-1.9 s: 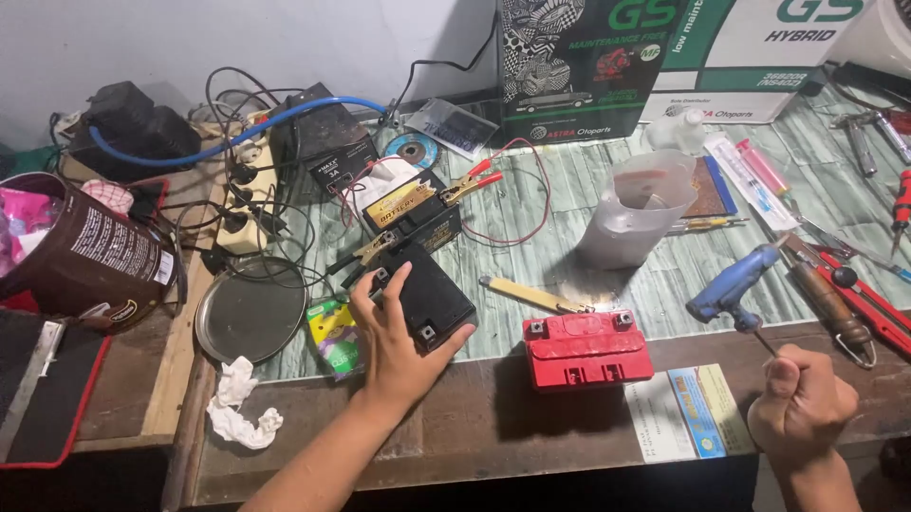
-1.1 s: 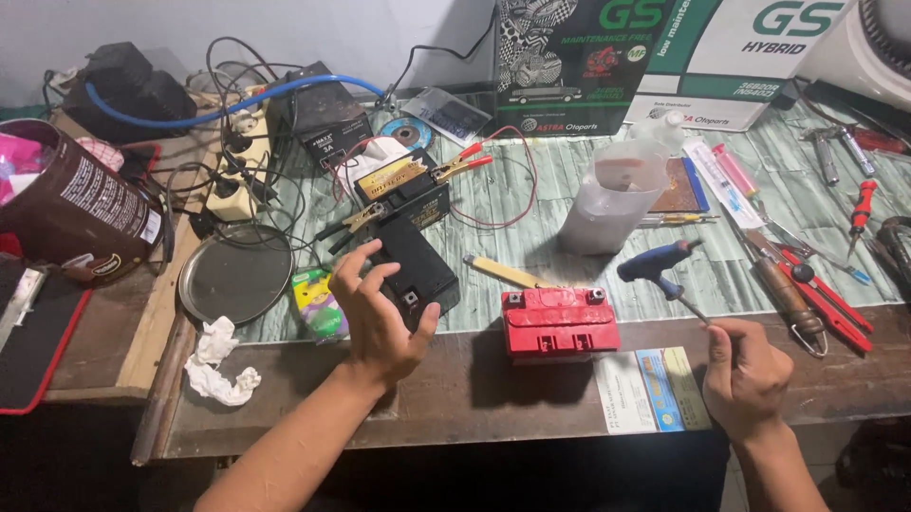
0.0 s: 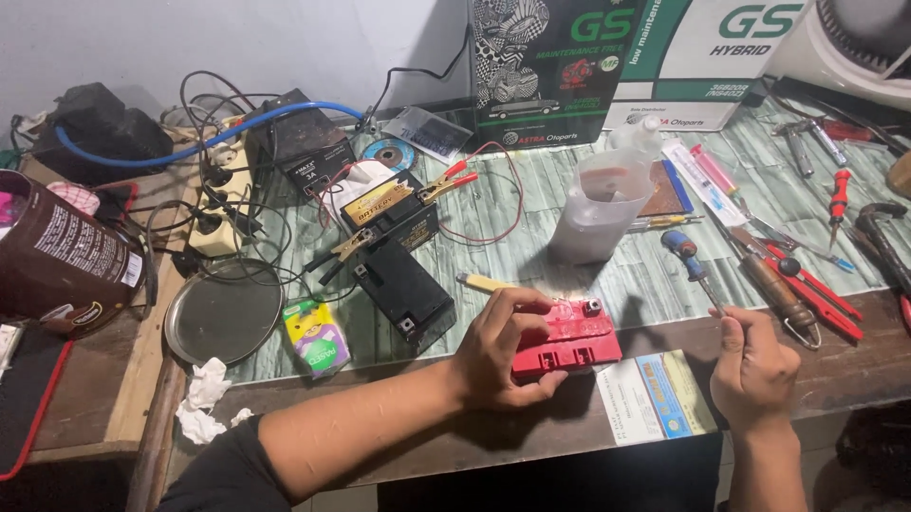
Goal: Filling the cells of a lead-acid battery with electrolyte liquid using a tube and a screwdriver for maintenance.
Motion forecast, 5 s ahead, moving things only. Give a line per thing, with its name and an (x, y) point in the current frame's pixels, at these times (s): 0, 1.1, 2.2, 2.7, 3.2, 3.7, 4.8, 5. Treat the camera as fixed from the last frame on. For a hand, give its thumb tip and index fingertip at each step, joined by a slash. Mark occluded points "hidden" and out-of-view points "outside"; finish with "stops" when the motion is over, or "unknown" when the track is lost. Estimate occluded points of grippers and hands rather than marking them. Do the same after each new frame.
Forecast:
blue T-handle wrench: (693, 265) (674, 273) (688, 303) (648, 324) (640, 320) (645, 318) (605, 316) (639, 304)
left hand: (563, 373)/(544, 327) (560, 371)/(545, 332) (563, 384)/(544, 320) (565, 382)/(556, 328) (528, 381)/(539, 349) (521, 375)/(531, 346) (511, 376)/(522, 349) (512, 375)/(521, 347)
right hand: (731, 321)/(728, 312) (722, 320)/(718, 349) (731, 355)/(714, 349) (717, 377)/(703, 374) (710, 381)/(704, 371) (713, 374)/(714, 369) (686, 375)/(689, 378) (705, 371)/(696, 371)

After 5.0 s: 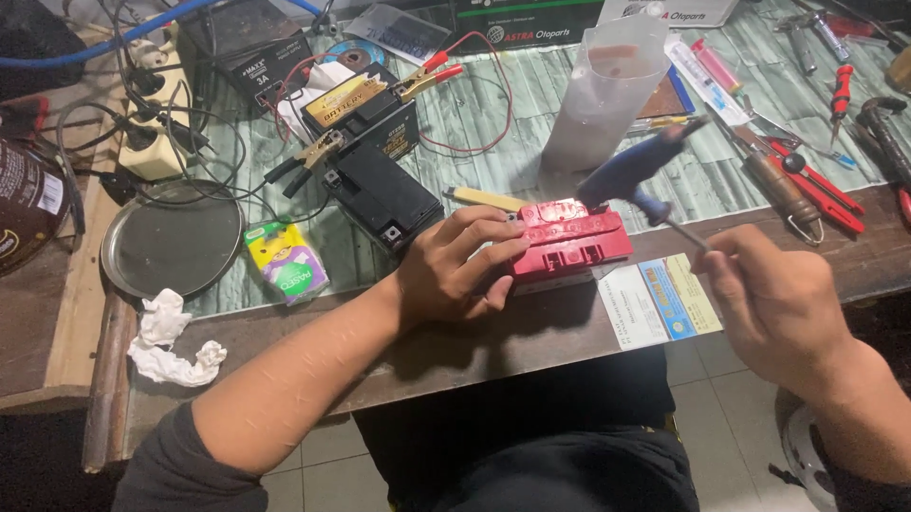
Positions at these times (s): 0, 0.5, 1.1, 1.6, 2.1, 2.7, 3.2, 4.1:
blue T-handle wrench: (645, 198) (654, 200) (575, 233) (581, 223) (574, 227) (567, 235) (579, 233) (703, 222)
left hand: (510, 276)/(520, 244) (505, 272)/(514, 245) (501, 262)/(508, 249) (503, 266)/(511, 252) (504, 262)/(506, 253) (500, 260)/(511, 250) (506, 264)/(517, 243) (248, 207)/(240, 221)
right hand: (716, 262)/(704, 264) (722, 255)/(709, 255) (667, 279)/(656, 279) (660, 273)/(643, 272) (662, 278)/(650, 270) (664, 282)/(660, 275) (673, 277)/(659, 272) (744, 273)/(721, 274)

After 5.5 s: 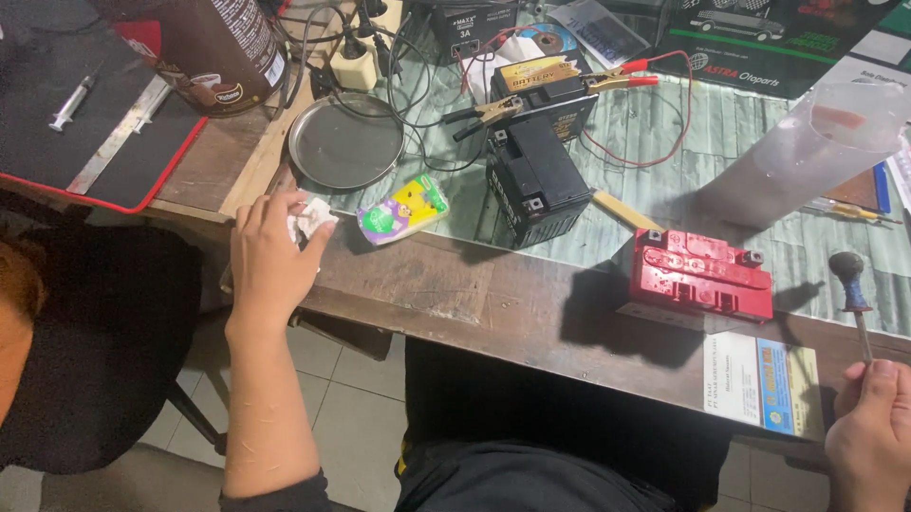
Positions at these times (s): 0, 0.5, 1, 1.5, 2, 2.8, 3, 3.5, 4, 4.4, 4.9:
blue T-handle wrench: (853, 292) (846, 296) (874, 312) (844, 249) (869, 196) outside outside outside (902, 210) outside (872, 304)
long crumpled white tissue: (309, 219) (278, 210) (751, 319) (729, 300) (716, 283) (721, 275) (728, 277) (738, 280) (710, 279) (717, 272) (706, 271)
left hand: (328, 225)/(307, 201) (262, 219)/(247, 211) (737, 292)/(724, 312) (716, 286)/(700, 272) (634, 272)/(650, 265) (634, 256)/(640, 245) (669, 277)/(698, 257) (682, 258)/(703, 265) (662, 260)/(698, 272) (663, 262)/(694, 231) (649, 260)/(670, 225)
right hand: (890, 367)/(856, 376) (883, 366)/(847, 380) (907, 385)/(864, 405) (747, 315)/(777, 316) (758, 293)/(850, 322) (779, 295)/(871, 311) (776, 290)/(872, 310) (784, 292)/(857, 320) (774, 287)/(828, 312) outside/(888, 342) outside/(875, 386)

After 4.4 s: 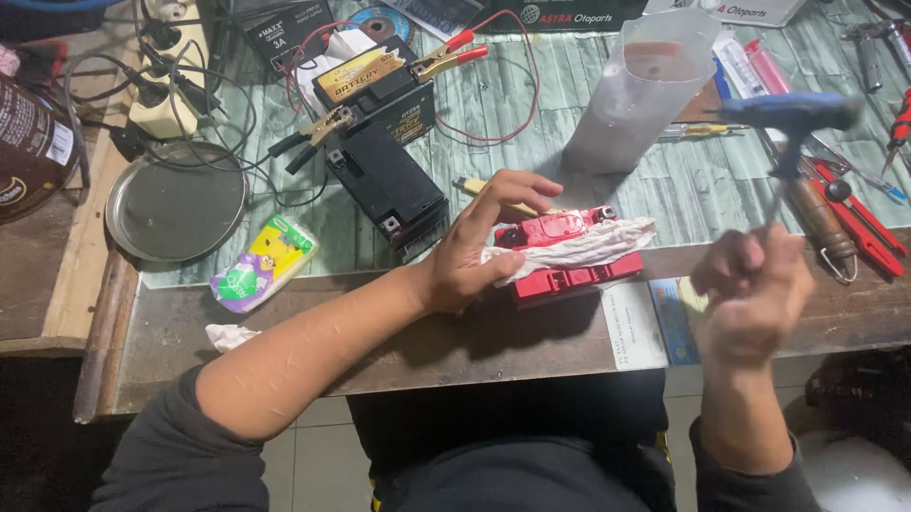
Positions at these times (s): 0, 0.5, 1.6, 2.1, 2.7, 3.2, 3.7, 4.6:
blue T-handle wrench: (791, 146) (722, 230) (624, 241) (835, 188) (721, 229) (641, 252) (890, 219) (861, 177)
long crumpled white tissue: (572, 250) (568, 248) (573, 253) (574, 249) (596, 233) (583, 238) (595, 234) (592, 231)
left hand: (519, 255)/(542, 211) (504, 259)/(526, 206) (500, 266)/(517, 212) (519, 269)/(522, 213) (545, 309)/(580, 253) (540, 294)/(552, 246) (535, 286)/(549, 244) (534, 290)/(543, 246)
right hand: (792, 235)/(744, 262) (775, 314)/(743, 307) (704, 325)/(685, 314) (860, 295)/(830, 289) (795, 305)/(758, 305) (726, 320)/(711, 316) (797, 380)/(789, 328) (835, 282)/(810, 296)

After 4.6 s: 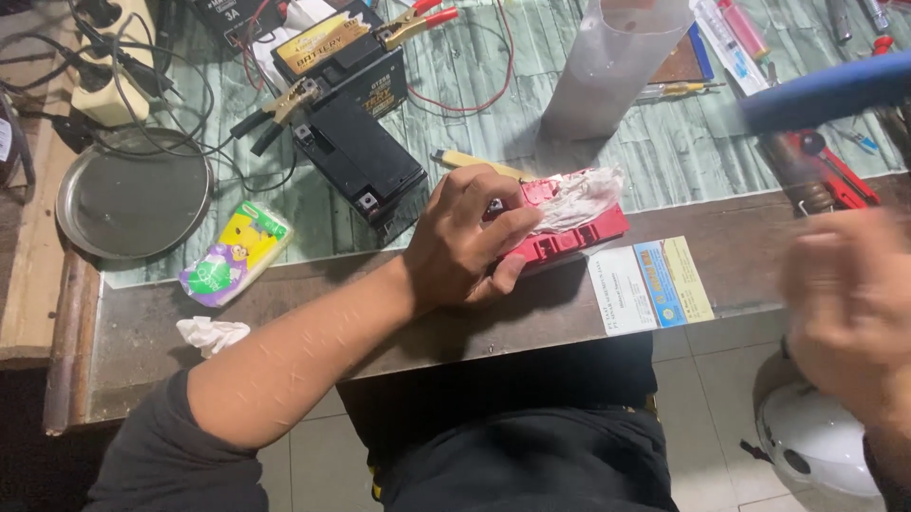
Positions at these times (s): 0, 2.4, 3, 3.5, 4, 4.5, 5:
blue T-handle wrench: (840, 128) (879, 139) (600, 195) (782, 152) (733, 140) (710, 173) (710, 173)
long crumpled white tissue: (578, 199) (240, 195) stops
small crumpled white tissue: (212, 334) (212, 334) (212, 334) (212, 334) (212, 334) (233, 331) (258, 327)
left hand: (524, 261)/(530, 217) (530, 272)/(530, 218) (531, 286)/(502, 185) (530, 289)/(501, 182) (540, 280)/(560, 215) (267, 249)/(187, 221) (267, 323)/(275, 314)
right hand: (817, 235)/(793, 251) (850, 240)/(806, 233) (761, 285)/(724, 254) (763, 255)/(730, 221) (777, 208)/(745, 228) (761, 201)/(772, 203) (782, 208)/(780, 207)

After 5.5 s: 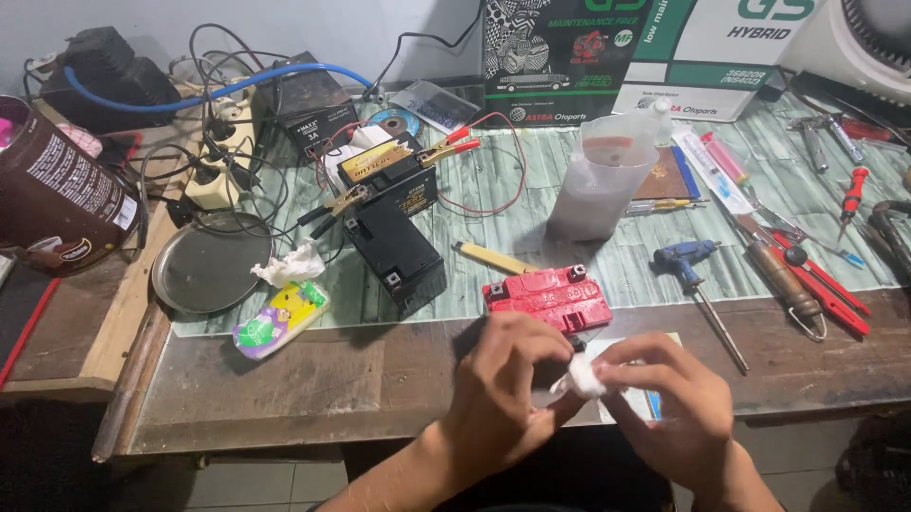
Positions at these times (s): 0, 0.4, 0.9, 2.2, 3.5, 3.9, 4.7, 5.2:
small crumpled white tissue: (584, 377) (579, 302) hidden hidden hidden hidden (208, 250) (238, 265)
left hand: (594, 386)/(560, 358) (544, 351)/(511, 295) (530, 363)/(492, 286) (536, 361)/(482, 284) (501, 380)/(467, 335) (366, 338)/(376, 314) (207, 232)/(200, 253) (273, 249)/(215, 204)
right hand: (598, 381)/(602, 370) (598, 321)/(601, 326) (627, 323)/(583, 298) (534, 334)/(519, 306) (490, 376)/(490, 349) (486, 396)/(480, 372) (649, 295)/(646, 309) (598, 340)/(626, 282)

